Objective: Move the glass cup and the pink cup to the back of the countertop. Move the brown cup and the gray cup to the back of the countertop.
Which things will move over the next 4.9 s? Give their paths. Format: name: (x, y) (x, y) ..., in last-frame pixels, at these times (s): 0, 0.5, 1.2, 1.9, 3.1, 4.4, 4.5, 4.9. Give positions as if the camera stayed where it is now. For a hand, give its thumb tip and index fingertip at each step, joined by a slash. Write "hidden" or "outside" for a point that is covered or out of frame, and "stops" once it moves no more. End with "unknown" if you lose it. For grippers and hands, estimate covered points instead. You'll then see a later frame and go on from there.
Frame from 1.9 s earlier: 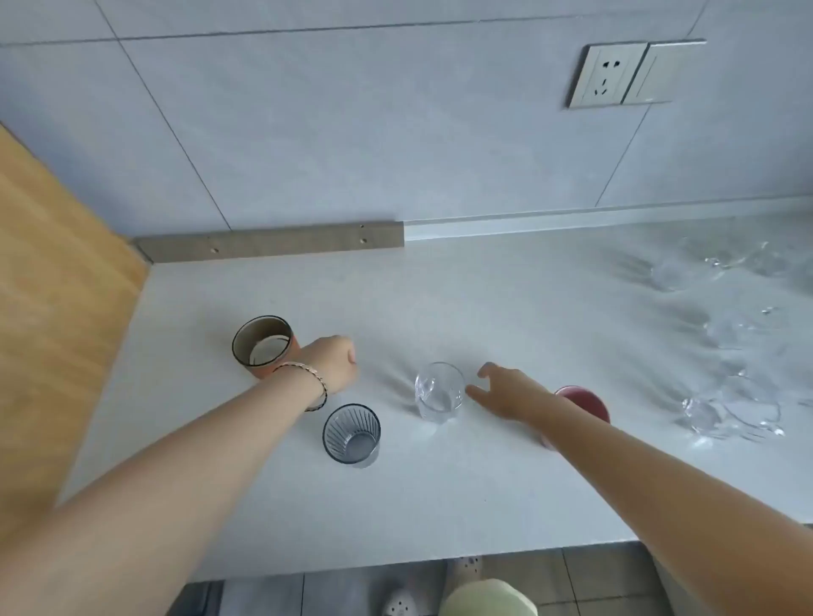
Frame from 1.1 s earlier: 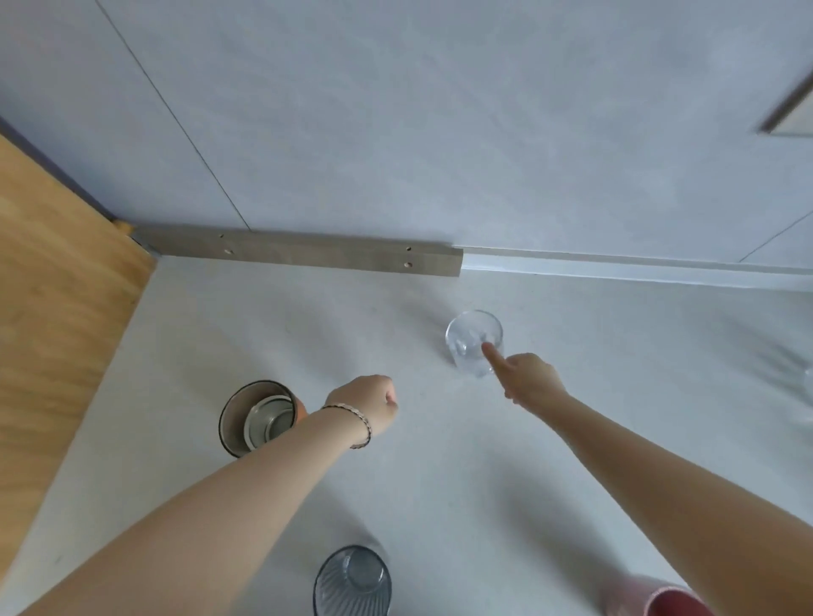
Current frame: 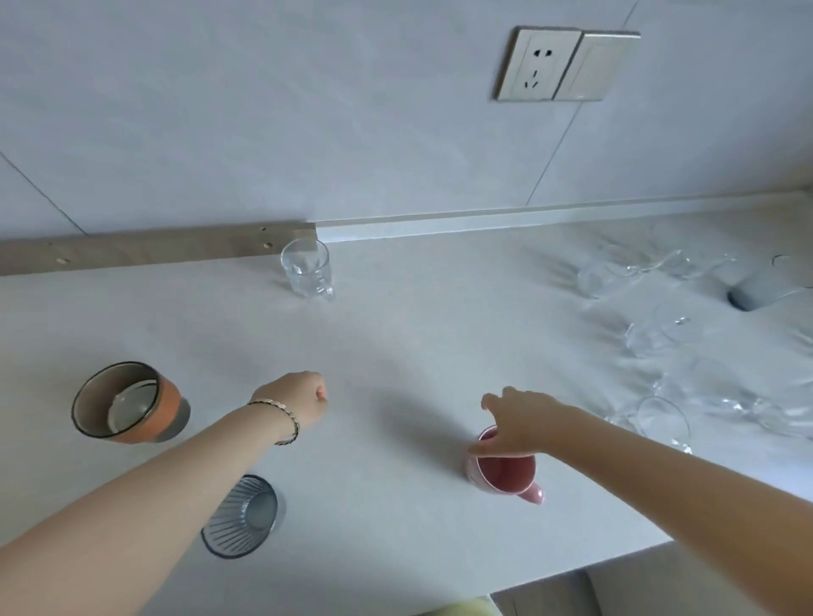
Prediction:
pink ceramic mug: (503, 465) (450, 408) (313, 322) stops
brown glass cup with orange band: (130, 404) (130, 404) (130, 404) (127, 403) (403, 329) (382, 317) stops
gray ribbed glass: (243, 516) (243, 516) (243, 516) (243, 516) (243, 516) (258, 497) (300, 463) (474, 344)
left hand: (312, 392)/(318, 398) (249, 404)/(260, 412) (204, 415)/(217, 418) (95, 514)/(105, 524) (268, 421)/(276, 427) (197, 486)/(195, 496) (217, 476)/(217, 481) (309, 447)/(316, 451)
right hand: (468, 446)/(483, 411) (433, 427)/(454, 375) (285, 332)/(323, 292) (103, 445)/(111, 360) (387, 350)/(402, 287) (245, 539)/(242, 454) (277, 499)/(292, 422) (463, 351)/(483, 310)

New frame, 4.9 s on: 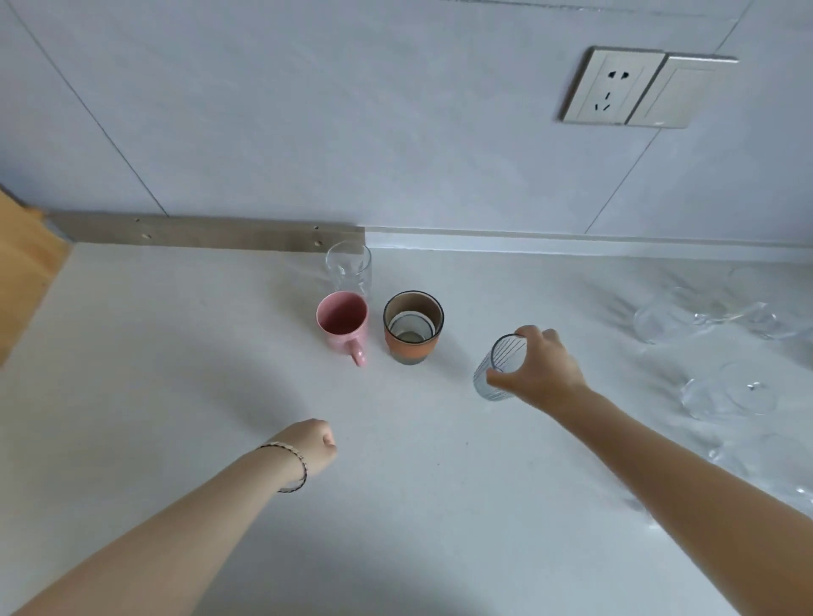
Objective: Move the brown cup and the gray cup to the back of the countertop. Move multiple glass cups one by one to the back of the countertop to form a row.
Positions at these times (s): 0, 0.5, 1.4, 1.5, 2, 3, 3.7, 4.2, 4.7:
gray ribbed glass: (502, 367) (473, 330) stops
clear glass mug: hidden hidden (713, 501) (713, 500) (623, 312) (411, 269) (419, 273) stops
clear glass mug: (725, 391) (725, 391) (725, 391) (725, 391) hidden hidden (707, 390) (649, 350) (478, 271)
left hand: (322, 442)/(328, 447) (354, 444)/(361, 453) (474, 444)/(476, 454) (475, 446)/(480, 460) (395, 434)/(406, 445) (342, 407)/(344, 413) (515, 425)/(518, 434) (477, 424)/(485, 433) (422, 398)/(425, 404)
right hand: (488, 372)/(516, 333) (461, 338)/(477, 304) (682, 522)/(699, 460) (681, 518)/(694, 460) (592, 330)/(614, 282) (404, 262)/(437, 253) (727, 406)/(731, 362) (650, 370)/(652, 320) (476, 288)/(478, 245)

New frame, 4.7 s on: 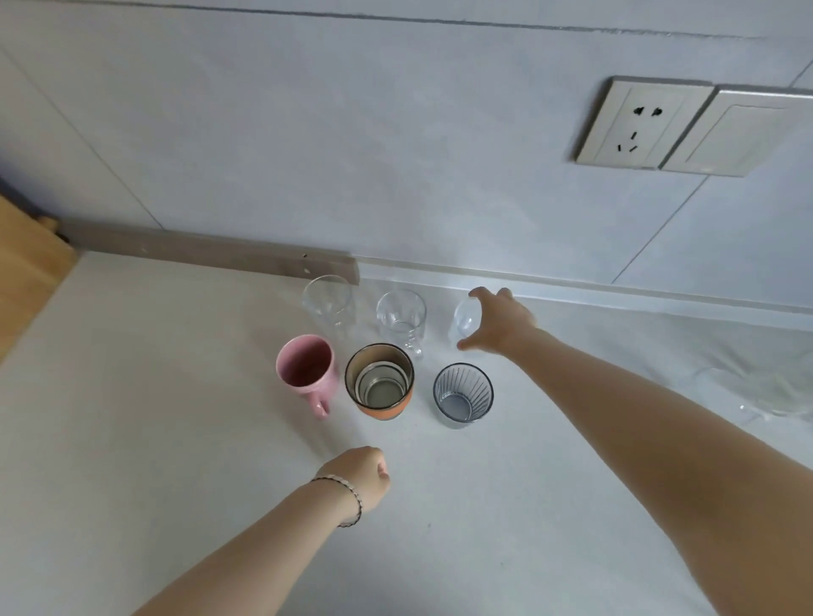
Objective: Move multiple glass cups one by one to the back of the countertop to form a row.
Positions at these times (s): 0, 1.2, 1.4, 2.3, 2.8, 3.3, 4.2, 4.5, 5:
clear glass mug: hidden (687, 396) (626, 373) (531, 341) stops
clear glass mug: outside outside outside outside outside (679, 475) (617, 368) stops
yellowish glass mug: (802, 386) (802, 386) (802, 386) (802, 386) (802, 386) (802, 386) (802, 386) (802, 386) (789, 411)
left hand: (378, 465)/(380, 473) (446, 485)/(454, 501) (431, 479)/(437, 492) (445, 501)/(447, 512) (512, 537)/(515, 547) (466, 500)/(474, 517) (505, 487)/(515, 503) (552, 489)/(569, 508) (527, 501)/(537, 512)
right hand: (458, 346)/(469, 292) (673, 406)/(734, 379) (617, 399)/(644, 345) (698, 500)/(694, 467) (758, 611)/(809, 567) (669, 493)/(696, 447) (742, 462)/(735, 428) outside (810, 428)/(806, 433)

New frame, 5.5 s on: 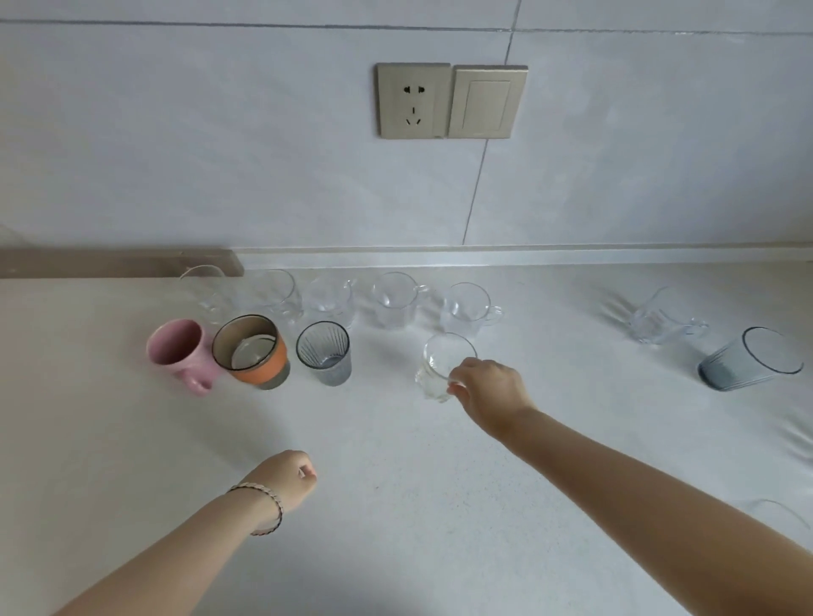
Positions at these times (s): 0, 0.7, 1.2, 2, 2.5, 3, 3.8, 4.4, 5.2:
yellowish glass mug: (445, 366) (390, 353) stops
clear glass mug: (756, 533) (756, 533) (756, 533) (656, 460) (477, 368) stops
clear footed glass mug: (663, 318) (663, 318) (663, 318) (663, 318) (663, 318) (663, 318) (656, 326) (451, 452) (170, 435)
left hand: (307, 471)/(313, 482) (267, 481)/(269, 495) (439, 474)/(444, 491) (466, 462)/(473, 474) (367, 454)/(376, 466) (440, 443)/(448, 454) (451, 446)/(465, 455) (277, 510)/(288, 521) (35, 565)/(29, 582)
right hand: (451, 376)/(450, 377) (410, 394)/(402, 365) (669, 479)/(663, 453) (646, 474)/(658, 432) (463, 382)/(478, 342) (590, 381)/(590, 362) (667, 334)/(669, 339) (455, 454)/(454, 451) (165, 534)/(164, 508)

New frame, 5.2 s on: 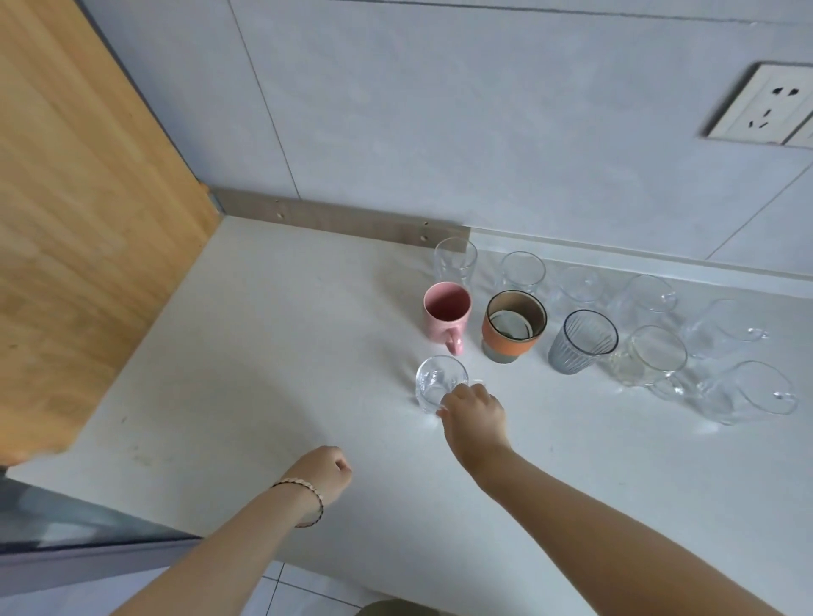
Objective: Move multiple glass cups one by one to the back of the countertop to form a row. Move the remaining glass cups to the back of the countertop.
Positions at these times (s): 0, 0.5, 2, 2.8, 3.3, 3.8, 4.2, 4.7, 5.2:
tall gray ribbed glass: outside outside outside (613, 432) (505, 390) stops
left hand: (339, 465)/(347, 478) (430, 465)/(437, 480) outside (483, 491)/(500, 507) (413, 485)/(425, 500) (573, 482)/(577, 497) outside outside outside
right hand: (441, 471)/(450, 448) (556, 478)/(545, 452) outside (634, 461)/(616, 387) (499, 411)/(513, 354) (784, 506)/(780, 482) outside outside outside

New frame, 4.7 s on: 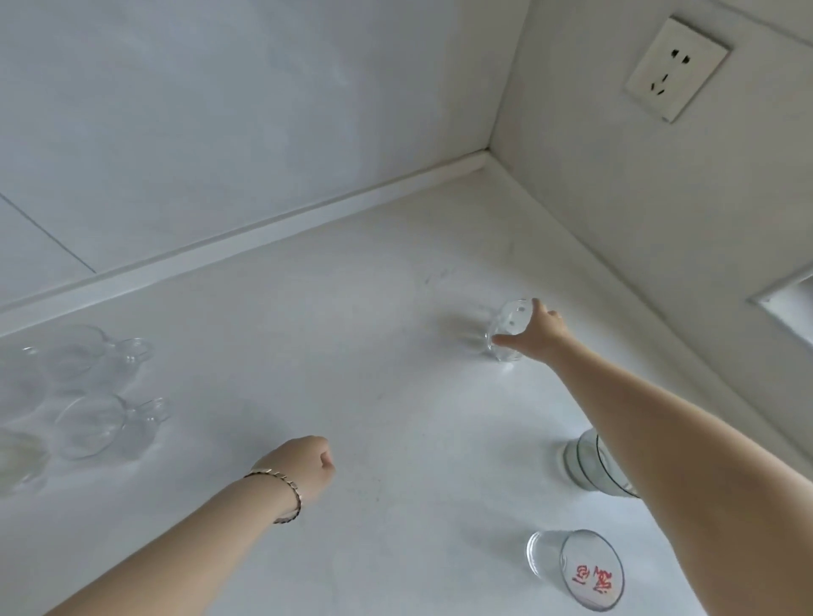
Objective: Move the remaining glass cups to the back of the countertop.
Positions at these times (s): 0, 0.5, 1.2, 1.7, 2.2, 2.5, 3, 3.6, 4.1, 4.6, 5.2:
clear glass mug: (511, 330) (426, 366) outside outside outside outside outside outside outside outside hidden
clear glass with red lettering: (575, 566) (575, 566) (575, 566) (575, 566) (575, 566) (556, 542) (526, 503) (150, 493) (27, 523) (18, 543) (18, 543)
left hand: (319, 450)/(323, 467) (248, 482)/(252, 498) outside outside outside (241, 585)/outside (290, 552)/(289, 581) outside outside outside (306, 516)/(305, 539)
right hand: (492, 338)/(530, 303) (399, 392)/(430, 339) outside outside (223, 614)/(248, 566) (494, 569)/(522, 507) (524, 535)/(548, 484) (77, 561)/(113, 469) outside (128, 563)/(154, 511) (555, 447)/(576, 401)

